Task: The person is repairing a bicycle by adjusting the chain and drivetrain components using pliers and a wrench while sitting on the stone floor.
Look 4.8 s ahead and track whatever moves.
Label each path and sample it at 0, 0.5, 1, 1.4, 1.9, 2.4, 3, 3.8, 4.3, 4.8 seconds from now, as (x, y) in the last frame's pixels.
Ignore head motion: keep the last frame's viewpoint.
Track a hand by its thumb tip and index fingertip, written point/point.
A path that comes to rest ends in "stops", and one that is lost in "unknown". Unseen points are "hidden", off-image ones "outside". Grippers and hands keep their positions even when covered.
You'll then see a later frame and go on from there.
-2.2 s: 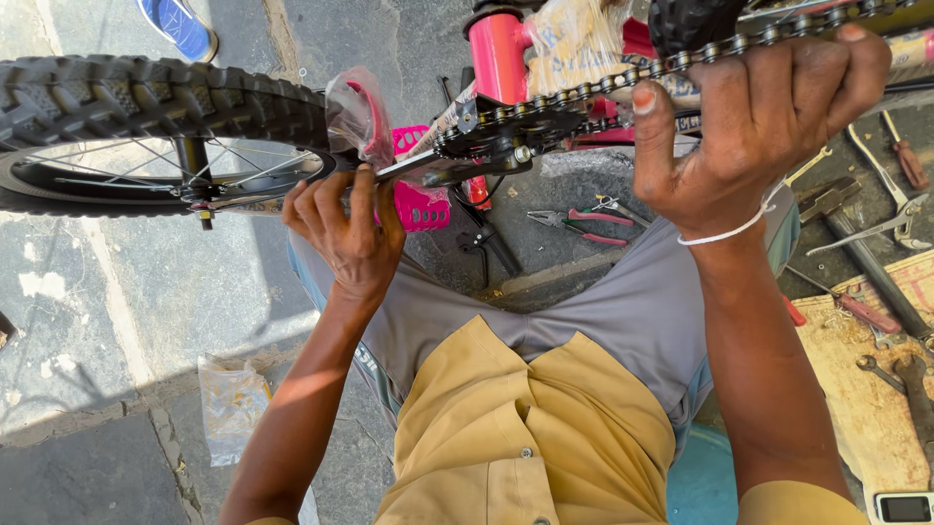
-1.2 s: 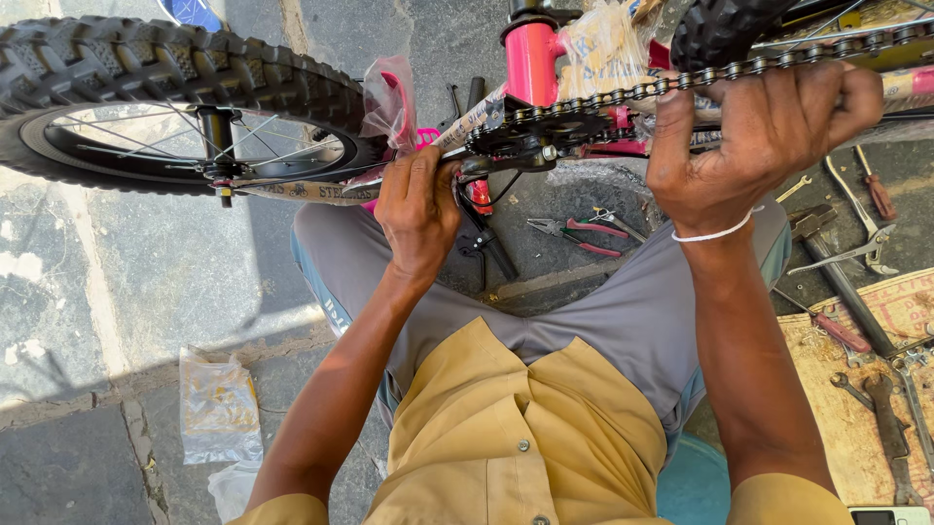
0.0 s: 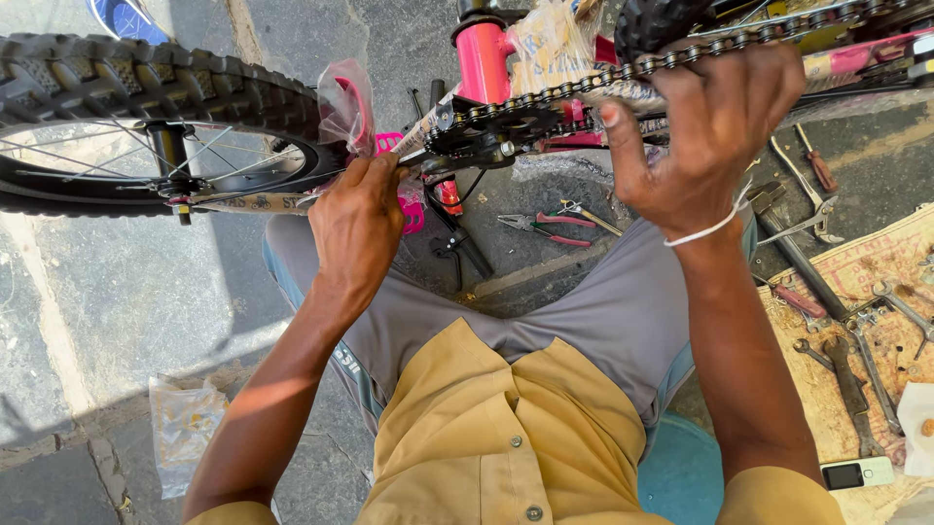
pink bicycle: (489, 88) (492, 75) (492, 75) (492, 75) (498, 57) (522, 67) (536, 69) (509, 77) (525, 88) (539, 84)
large flat open-ended wrench: (410, 157) (372, 175) (438, 222) (487, 258) (573, 172) (571, 162) (558, 160) (561, 295) (559, 303) (528, 361)
left hand: (401, 173)/(395, 163) (314, 218)/(310, 199) (420, 113)/(414, 85) (456, 110)/(445, 23) outside/(507, 9) outside/(531, 33) outside/(522, 48) (478, 174)/(477, 155) (510, 195)/(495, 192) (620, 136)/(652, 151)
right hand: (629, 109)/(661, 83) (393, 164)/(396, 160) (356, 191)/(346, 181) (459, 244)/(458, 258) (561, 124)/(553, 134) (544, 133)/(542, 154) (532, 136)/(530, 153) (580, 231)/(571, 238) (573, 244)/(564, 251) (552, 258)/(540, 252)

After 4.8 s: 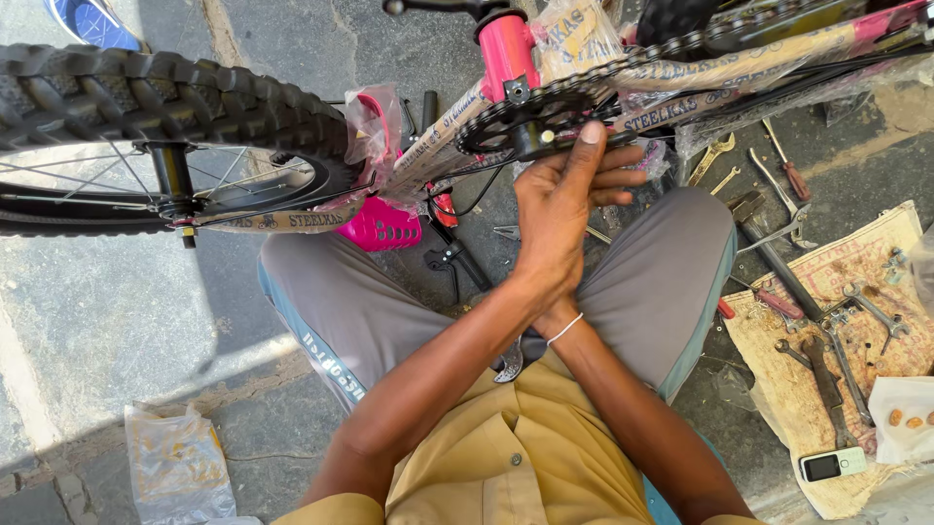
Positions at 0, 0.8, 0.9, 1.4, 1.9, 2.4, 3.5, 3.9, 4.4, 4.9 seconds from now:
pink bicycle: (511, 80) (510, 67) (504, 58) (498, 61) (516, 47) (518, 67) (492, 73) (512, 62) (501, 80) (507, 78)
large flat open-ended wrench: (509, 357) (511, 294) (509, 293) (543, 263) stops
left hand: (589, 129)/(619, 143) (466, 155)/(452, 145) (457, 157)/(448, 155) (453, 163)/(464, 169) (446, 160)/(437, 160) (526, 190)/(536, 172) (685, 232)/(719, 197) outside outside outside
right hand: (526, 256)/(514, 251) (545, 250)/(542, 251) (550, 243)/(551, 243) (846, 97)/(907, 74) (907, 3)/(908, 18) (919, 8)/(918, 28) outside/(897, 9) (914, 17)/(911, 28) (897, 18)/(887, 41) (872, 193)/(898, 193)

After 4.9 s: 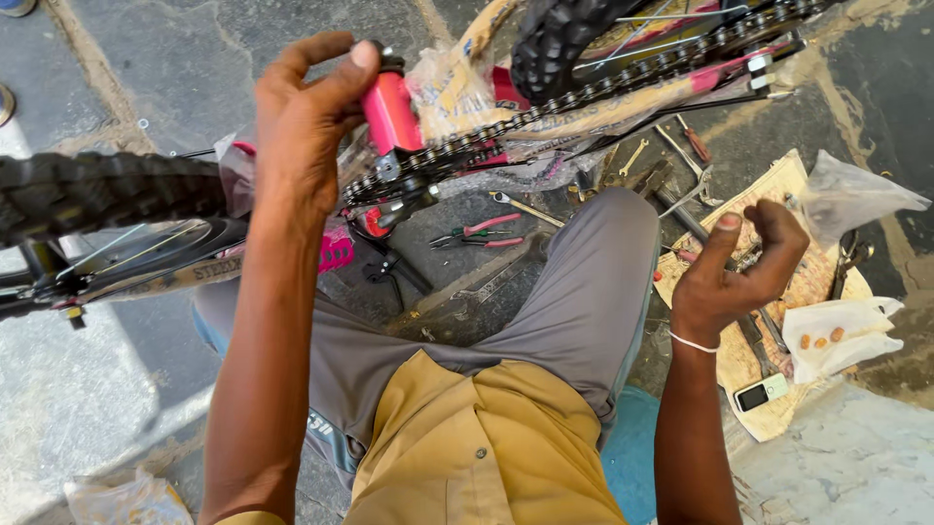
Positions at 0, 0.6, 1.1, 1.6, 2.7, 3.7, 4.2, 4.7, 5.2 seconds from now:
pink bicycle: (397, 134) (401, 126) (351, 101) (327, 62) (393, 103) (498, 138) (542, 145) (508, 133) (506, 134)
silver slip-joint pliers: (695, 181) (695, 181) (695, 181) (821, 187) (52, 176) (28, 83) outside outside hidden
left hand: (366, 57)/(356, 39) (398, 46)/(374, 31) (311, 20)/outside (217, 86)/(223, 67) (338, 214)/(353, 184) (401, 190)/(396, 149) (432, 207)/(439, 181) (402, 181)/(398, 159) (408, 187)/(400, 156)
right hand: (738, 215)/(761, 211) (669, 223)/(663, 229) (671, 160)/(655, 183) (781, 280)/(768, 284) (298, 404)/(280, 260) (255, 141)/(267, 137) (288, 207)/(290, 165) (286, 179)/(274, 139) (308, 288)/(308, 235)

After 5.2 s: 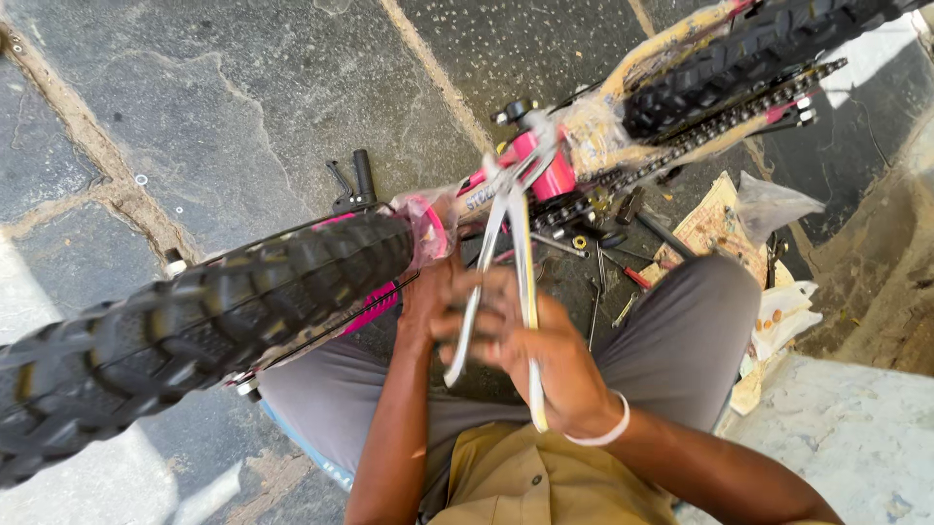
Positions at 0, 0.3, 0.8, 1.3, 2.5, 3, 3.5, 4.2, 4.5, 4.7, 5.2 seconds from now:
pink bicycle: (547, 175) (487, 179) (460, 198) (622, 184) (587, 202) (559, 182) (623, 210) (646, 239) (564, 210) (522, 185) (583, 176)
silver slip-joint pliers: (508, 211) (553, 339) (519, 252) (551, 261) stops
left hand: (457, 232)/(446, 203) (420, 234)/(403, 205) (447, 243)/(409, 215) (558, 252)/(597, 218) (461, 281)/(458, 292) (464, 286)/(452, 280) (501, 292)/(495, 289) (611, 332)/(595, 314) (514, 291)/(518, 285) (485, 290)/(480, 287) (573, 213)/(579, 197)
right hand: (497, 347)/(467, 295) (591, 401)/(575, 403) (502, 291)/(504, 283) (529, 292)/(522, 293) (705, 84)/(685, 86) (684, 71)/(671, 70) (691, 96)/(685, 81) (734, 35)/(703, 42) outside outside outside

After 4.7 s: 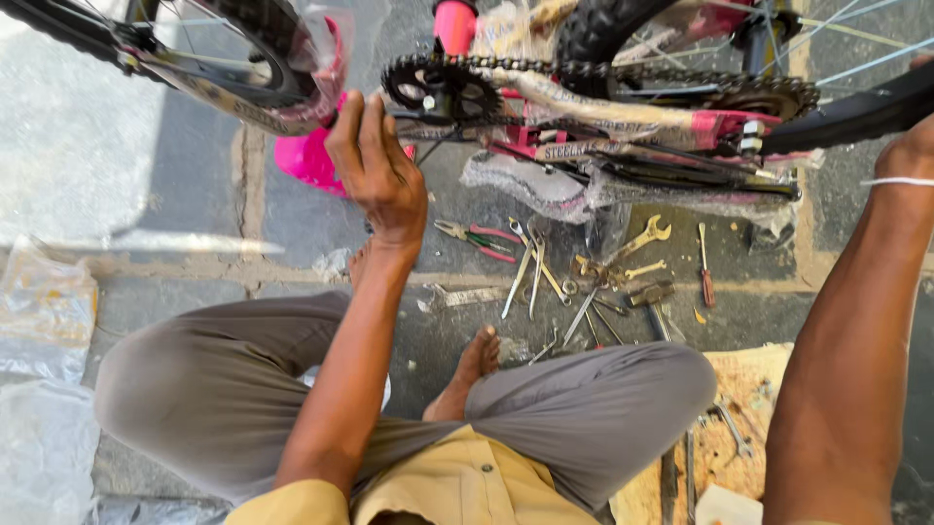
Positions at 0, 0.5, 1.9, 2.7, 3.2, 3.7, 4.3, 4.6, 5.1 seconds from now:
pink bicycle: (467, 70) (529, 99) (569, 145) (506, 76) stops
steel socket spanner with yellow mark: (541, 264) (541, 264) (541, 264) (578, 290) outside (924, 164) (901, 136) (907, 139) (907, 149)
left hand: (385, 129)/(372, 109) (506, 132)/(493, 89) (551, 133)/(583, 104) (617, 159)/(637, 112) (688, 201)/(696, 192) (678, 183)/(703, 177) (689, 178)/(732, 176) (693, 178)/(737, 176) (550, 322)/(548, 321)
right hand: outside/(926, 47) outside (678, 325)/(676, 322) (551, 314)/(560, 305) outside/(878, 358) (822, 192)/(764, 177) (826, 195)/(783, 166) (839, 191)/(785, 170) (787, 300)/(778, 283)

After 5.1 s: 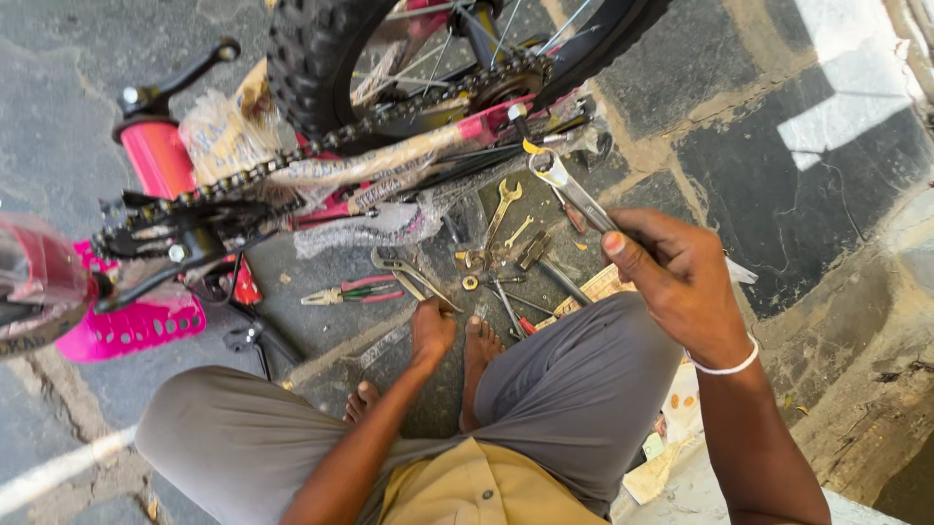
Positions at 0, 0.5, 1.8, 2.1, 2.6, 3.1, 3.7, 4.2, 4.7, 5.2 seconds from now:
steel socket spanner with yellow mark: (587, 207) (675, 229) (531, 61) (465, 83) (389, 171) (453, 146) (505, 140) (575, 131) (535, 176) (493, 180)
left hand: (453, 313)/(451, 312) (528, 290)/(515, 290) (559, 173)/(559, 164) (554, 194)/(536, 148) (347, 182)/(351, 133) (342, 174)/(378, 132) (348, 176)/(364, 133) (343, 178)/(358, 139) (344, 182)/(356, 141) (297, 245)/(239, 219)
right hand: (610, 243)/(598, 222) (630, 268)/(627, 250) (591, 139)/(605, 125) (581, 144)/(593, 144) (578, 125)/(608, 150) (579, 129)/(612, 157) (624, 114)/(698, 119) (613, 97)/(701, 67) (572, 129)/(583, 140) (574, 127)/(577, 141)

